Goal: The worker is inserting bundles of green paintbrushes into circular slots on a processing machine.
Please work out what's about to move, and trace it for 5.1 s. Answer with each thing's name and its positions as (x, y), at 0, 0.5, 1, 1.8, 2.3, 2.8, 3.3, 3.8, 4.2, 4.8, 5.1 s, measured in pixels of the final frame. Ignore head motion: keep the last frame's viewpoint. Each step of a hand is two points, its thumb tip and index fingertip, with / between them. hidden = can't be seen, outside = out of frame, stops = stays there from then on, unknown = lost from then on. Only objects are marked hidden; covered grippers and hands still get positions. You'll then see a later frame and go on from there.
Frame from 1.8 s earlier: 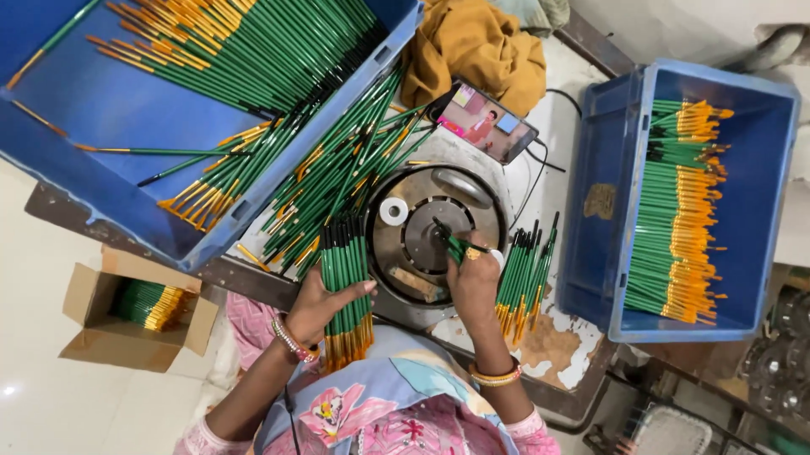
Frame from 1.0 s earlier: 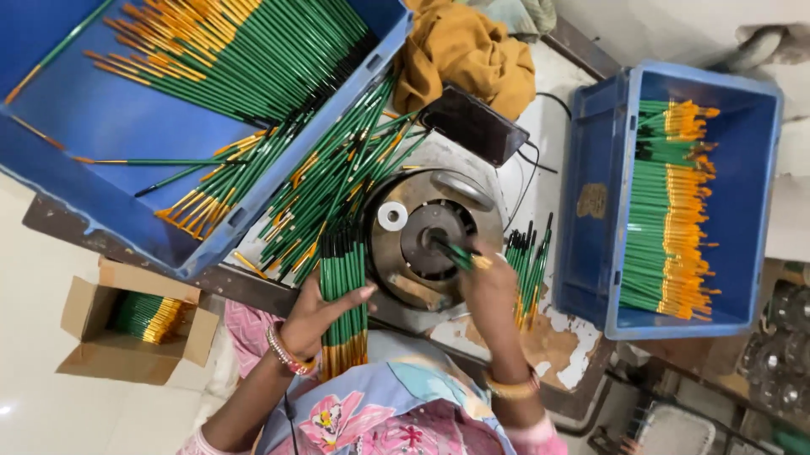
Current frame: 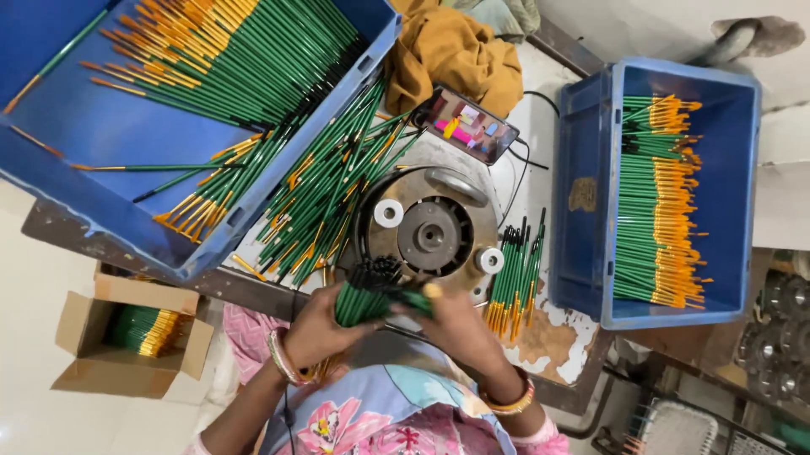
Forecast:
large bundle of green paintbrushes: (358, 305) (331, 297) (333, 294) (339, 291) (337, 291) (352, 297) (334, 292) (335, 300) (345, 291) (332, 296) (339, 305)
small bunch of green paintbrushes: (411, 301) (445, 251) (444, 246) (450, 244) (447, 246) (406, 299) (448, 242) (443, 242) (472, 297) (448, 248) (444, 248)
left hand: (377, 323)/(373, 301) (355, 287)/(352, 269) (348, 284)/(348, 273) (360, 293)/(356, 275) (354, 280)/(355, 270) (370, 317)/(369, 287) (353, 288)/(356, 277) (355, 294)/(354, 278) (368, 301)/(367, 277) (354, 290)/(351, 279) (362, 301)/(358, 288)
right hand: (403, 308)/(412, 293) (450, 254)/(452, 239) (441, 255)/(445, 236) (458, 262)/(461, 242) (441, 253)/(453, 237) (399, 306)/(408, 284) (448, 257)/(453, 235) (442, 250)/(446, 229) (448, 294)/(446, 283) (444, 258)/(459, 235) (442, 255)/(448, 235)

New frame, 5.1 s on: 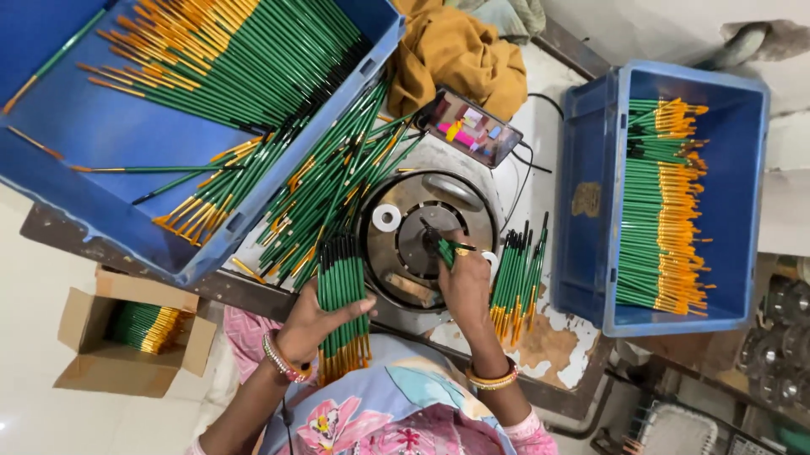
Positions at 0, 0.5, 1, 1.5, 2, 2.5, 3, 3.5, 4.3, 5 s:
large bundle of green paintbrushes: (342, 306) (341, 290) (344, 291) (342, 302) (344, 301) (342, 293) (358, 308) (345, 302) (355, 296) (347, 294)
small bunch of green paintbrushes: (445, 249) (503, 298) (450, 250) (471, 272) (452, 251) (442, 251) (410, 308) (447, 257) (468, 282) (429, 307)
left hand: (365, 302)/(361, 289) (371, 299)/(367, 285) (363, 288)/(363, 276) (367, 310)/(365, 286) (363, 294)/(362, 280) (359, 289)/(361, 281) (379, 324)/(374, 299) (367, 307)/(364, 290) (378, 308)/(381, 294) (365, 312)/(366, 289)
right hand: (444, 257)/(450, 237) (468, 293)/(478, 279) (450, 258)/(458, 238) (446, 259)/(457, 250) (459, 263)/(466, 240) (442, 259)/(453, 241) (412, 315)/(413, 290) (447, 270)/(451, 246) (442, 272)/(446, 274) (409, 308)/(402, 315)

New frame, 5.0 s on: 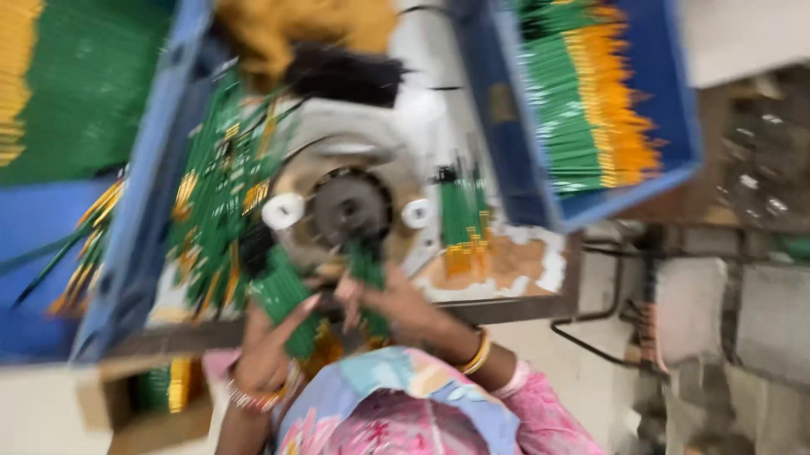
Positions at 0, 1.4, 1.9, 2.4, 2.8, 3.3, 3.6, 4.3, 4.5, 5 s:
large bundle of green paintbrushes: (286, 297) outside outside outside outside outside outside (279, 335) (280, 339) (266, 327)
left hand: (311, 308)/(305, 285) outside (35, 55)/(41, 33) (30, 82)/(17, 51) outside outside outside (284, 323)/(271, 284) (284, 320)/(273, 289) (254, 288)/(253, 270)

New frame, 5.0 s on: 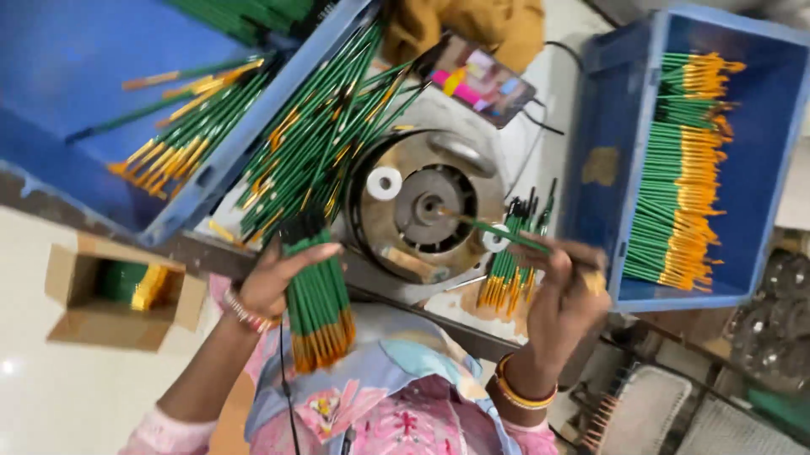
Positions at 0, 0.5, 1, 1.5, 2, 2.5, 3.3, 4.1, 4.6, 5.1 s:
large bundle of green paintbrushes: (316, 291) (317, 288) (321, 288) (332, 292) (317, 269) (321, 289) (328, 264) (322, 290) (330, 283) (319, 290)
small bunch of green paintbrushes: (513, 236) (446, 224) (450, 223) (503, 260) (513, 248) (452, 219) (533, 270) (444, 214) (471, 266) (452, 220)
left hand: (323, 252)/(323, 233) (339, 262)/(331, 229) (349, 267)/(340, 228) (368, 283)/(354, 227) (350, 250)/(325, 194) (348, 264)/(336, 212) (368, 260)/(360, 206) (346, 266)/(326, 218) (364, 289)/(351, 232) (340, 262)/(338, 232)
right hand: (557, 254)/(551, 245) (455, 226)/(457, 225) (450, 221)/(458, 224) (483, 252)/(477, 247) (491, 249)/(477, 239) (444, 219)/(452, 216) (484, 261)/(488, 252) (447, 220)/(447, 208) (441, 269)/(445, 258) (451, 231)/(455, 209)

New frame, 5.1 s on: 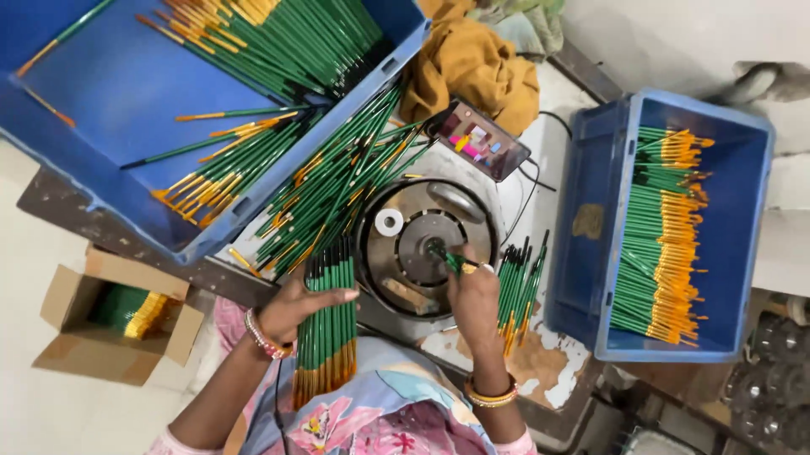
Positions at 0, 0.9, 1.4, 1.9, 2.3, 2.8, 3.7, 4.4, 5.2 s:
large bundle of green paintbrushes: (327, 321) (339, 306) (333, 321) (345, 322) (338, 303) (334, 323) (353, 316) (335, 320) (349, 314)
small bunch of green paintbrushes: (452, 259) (516, 299) (449, 256) (487, 290) (521, 311) (455, 261) (439, 309) (452, 256) (474, 305)
left hand: (349, 294)/(346, 267) (372, 308)/(360, 254) (361, 306)/(359, 264) (376, 318)/(365, 261) (372, 298)/(360, 252) (358, 293)/(352, 256) (386, 327)/(391, 280) (360, 299)/(349, 253) (380, 321)/(371, 266)
right hand: (450, 269)/(454, 249) (467, 295)/(463, 282) (446, 267)/(451, 254) (448, 279)/(452, 265) (472, 298)/(475, 285) (448, 267)/(454, 252) (426, 316)/(434, 298) (448, 268)/(455, 250) (444, 309)/(451, 296)

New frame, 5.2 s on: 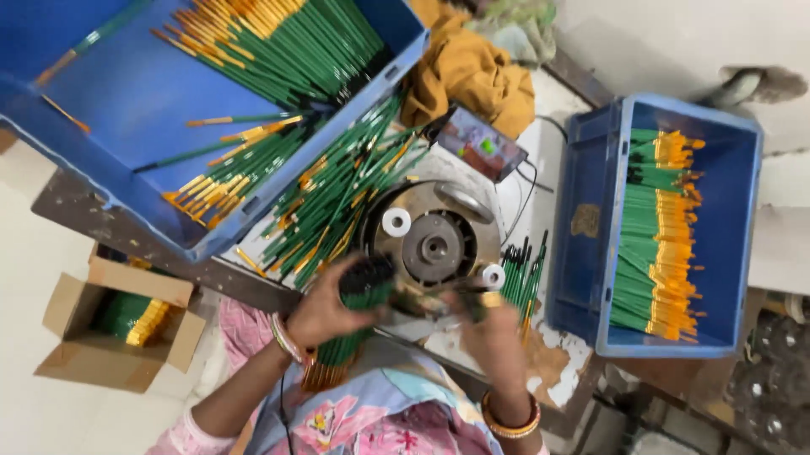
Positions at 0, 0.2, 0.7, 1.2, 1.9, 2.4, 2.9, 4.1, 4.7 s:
large bundle of green paintbrushes: (351, 313) (340, 318) (340, 323) (355, 311) (342, 309) (341, 317) (352, 307) (340, 331) (354, 337)
small bunch of green paintbrushes: (473, 302) (480, 283) (446, 260) (455, 295) (453, 249) (447, 254) (446, 297) (437, 267) (448, 290)
left hand: (380, 320)/(371, 266) (374, 303)/(363, 261) (366, 299)/(359, 261) (385, 322)/(382, 267) (365, 285)/(360, 265) (367, 292)/(350, 244) (381, 318)/(378, 267) (367, 306)/(362, 273) (385, 330)/(389, 291)
right hand: (444, 307)/(450, 294) (470, 279)/(474, 267) (443, 268)/(452, 256) (434, 289)/(440, 275) (452, 264)/(459, 244) (449, 260)/(455, 239) (416, 305)/(427, 283) (444, 277)/(455, 254) (425, 281)/(434, 303)

